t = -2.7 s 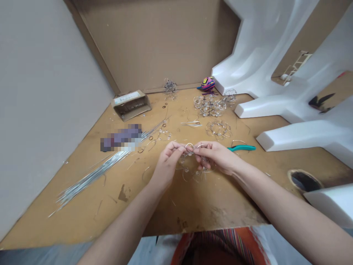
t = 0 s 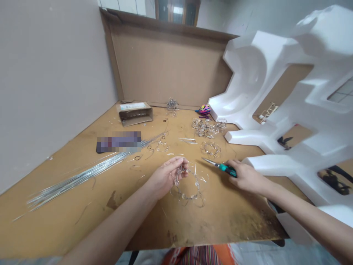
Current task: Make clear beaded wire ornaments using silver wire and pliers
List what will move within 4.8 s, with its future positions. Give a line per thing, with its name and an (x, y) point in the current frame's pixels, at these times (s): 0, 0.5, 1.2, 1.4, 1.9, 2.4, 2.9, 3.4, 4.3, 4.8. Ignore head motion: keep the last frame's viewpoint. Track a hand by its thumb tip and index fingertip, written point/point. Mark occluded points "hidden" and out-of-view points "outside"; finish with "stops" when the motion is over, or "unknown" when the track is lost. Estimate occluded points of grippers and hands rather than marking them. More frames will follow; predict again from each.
clear beaded wire ring ornament: (188, 187) (189, 187) (189, 190) (189, 192) (191, 195) (199, 184) (199, 183) (197, 184) (195, 186) (196, 188)
teal-handled needle-nose pliers: (225, 169) (225, 177) (226, 181) (227, 185) (230, 190) (238, 183) (239, 187) (235, 185) (227, 186) (226, 187)
left hand: (183, 160)/(186, 163) (189, 164)/(192, 169) (192, 167)/(194, 173) (193, 168)/(194, 174) (193, 169)/(195, 176) (190, 163)/(190, 165) (192, 166)/(194, 167) (193, 168)/(197, 175) stops
right hand: (233, 176)/(226, 170) (237, 185)/(229, 176) (243, 189)/(231, 181) (249, 195)/(235, 187) (254, 203)/(242, 201) (259, 199)/(250, 195) (256, 201)/(245, 195) (249, 197)/(240, 188) (238, 197)/(233, 179) (239, 197)/(233, 182)

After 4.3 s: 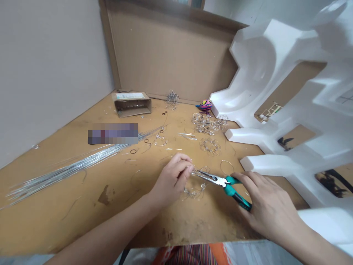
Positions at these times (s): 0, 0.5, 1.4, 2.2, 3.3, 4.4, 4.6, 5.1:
teal-handled needle-nose pliers: (227, 185) (227, 187) (228, 185) (220, 182) (223, 167) stops
left hand: (191, 168)/(196, 174) (191, 167)/(196, 174) (196, 174)/(198, 172) (190, 163)/(190, 163) (186, 162)/(190, 162) (184, 169)/(186, 170) (187, 172)/(192, 173) (187, 183)/(192, 171)
right hand: (238, 197)/(233, 178) (238, 197)/(233, 181) (239, 197)/(234, 182) (221, 189)/(223, 178) (198, 164)/(195, 167) (194, 170)/(191, 171) (195, 171)/(187, 169) (195, 176)/(187, 177)

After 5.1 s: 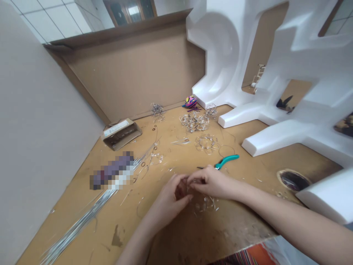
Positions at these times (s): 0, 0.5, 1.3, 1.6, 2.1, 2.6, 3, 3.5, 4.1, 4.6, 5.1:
clear beaded wire ring ornament: (201, 197) (194, 201) (197, 194) (197, 193) (197, 193) (197, 194) (189, 193) stops
left hand: (190, 195)/(192, 179) (192, 192)/(192, 184) (195, 204)/(193, 186) (195, 202)/(193, 187) (193, 200)/(189, 189) (192, 197)/(190, 188) (177, 178)/(180, 176) (170, 174)/(173, 175) (158, 169)/(160, 169) (163, 170)/(166, 173) (181, 160)/(185, 164)
right hand: (195, 184)/(188, 188) (196, 190)/(189, 183) (201, 199)/(188, 182) (202, 196)/(194, 184) (209, 185)/(208, 187) (208, 184)/(206, 191) (203, 164)/(202, 169) (215, 151)/(212, 154) (185, 146)/(186, 143) (183, 153)/(184, 150) (192, 157)/(189, 158)

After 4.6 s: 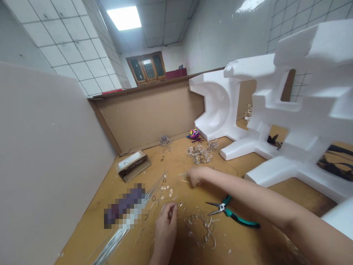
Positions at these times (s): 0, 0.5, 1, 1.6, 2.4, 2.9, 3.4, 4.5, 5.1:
teal-handled needle-nose pliers: (227, 208) (227, 208) (227, 208) (227, 208) (227, 208) (228, 204) (224, 187) (222, 198) (222, 199)
short silver wire piece: hidden (192, 189) (192, 191) (193, 190) (197, 203) (197, 208) (196, 209) (197, 214) (198, 216)
left hand: (177, 206)/(179, 208) (192, 194)/(196, 199) (192, 189)/(191, 194) (195, 192)/(192, 195) (197, 201)/(198, 206) (196, 204)/(196, 211) (195, 207)/(195, 212) (195, 211)/(194, 216) (196, 213)/(194, 217)
right hand: (192, 186)/(193, 183) (202, 192)/(199, 193) (192, 193)/(195, 195) (194, 194)/(198, 194) (218, 206)/(214, 199) (243, 217)/(228, 203) (239, 195)/(228, 201) (225, 191)/(219, 188) (228, 189)/(219, 189)

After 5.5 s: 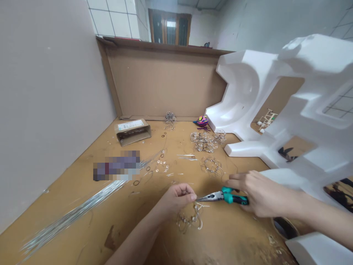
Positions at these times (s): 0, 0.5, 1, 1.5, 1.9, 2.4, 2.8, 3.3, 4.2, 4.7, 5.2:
teal-handled needle-nose pliers: (226, 195) (241, 195) (234, 181) (220, 191) (220, 193) (226, 200) (228, 198) (222, 190) (224, 184) stops
short silver wire piece: (196, 199) (197, 193) (193, 186) (195, 186) (196, 187) (198, 197) (197, 183) (197, 196) hidden hidden hidden
left hand: (200, 198)/(193, 202) (196, 196)/(191, 202) (193, 189)/(190, 197) (193, 190)/(190, 196) (193, 191)/(190, 197) (197, 197)/(194, 206) (193, 186)/(190, 194) (196, 193)/(195, 200) (186, 204)/(195, 199) (194, 191)/(196, 196) (190, 201)/(196, 199)
right hand: (242, 199)/(236, 197) (270, 201)/(258, 203) (241, 184)/(231, 175) (232, 185)/(218, 180) (232, 186)/(219, 181) (246, 206)/(238, 205) (233, 207)/(230, 198) (218, 191)/(214, 184) (205, 184)/(199, 184) (198, 201)/(198, 201) (201, 200)/(199, 201)

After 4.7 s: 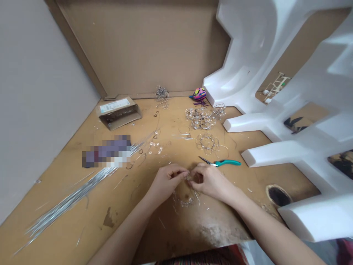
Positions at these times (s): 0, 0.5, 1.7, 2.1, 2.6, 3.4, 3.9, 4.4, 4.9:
clear beaded wire ring ornament: (186, 191) (189, 194) (190, 196) (190, 194) (191, 191) (192, 195) (192, 199) stops
left hand: (187, 173)/(190, 177) (184, 182)/(190, 179) (187, 173)/(186, 182) (188, 176)/(188, 181) (188, 175)/(187, 181) (189, 178)/(188, 184) stops
right hand: (192, 181)/(192, 180) (195, 180)/(194, 180) (197, 179)/(195, 179) (197, 179)/(196, 179) (205, 174)/(200, 169) (204, 175)/(200, 176) (205, 182)/(198, 182) (199, 186)/(193, 186) (200, 185)/(194, 184)

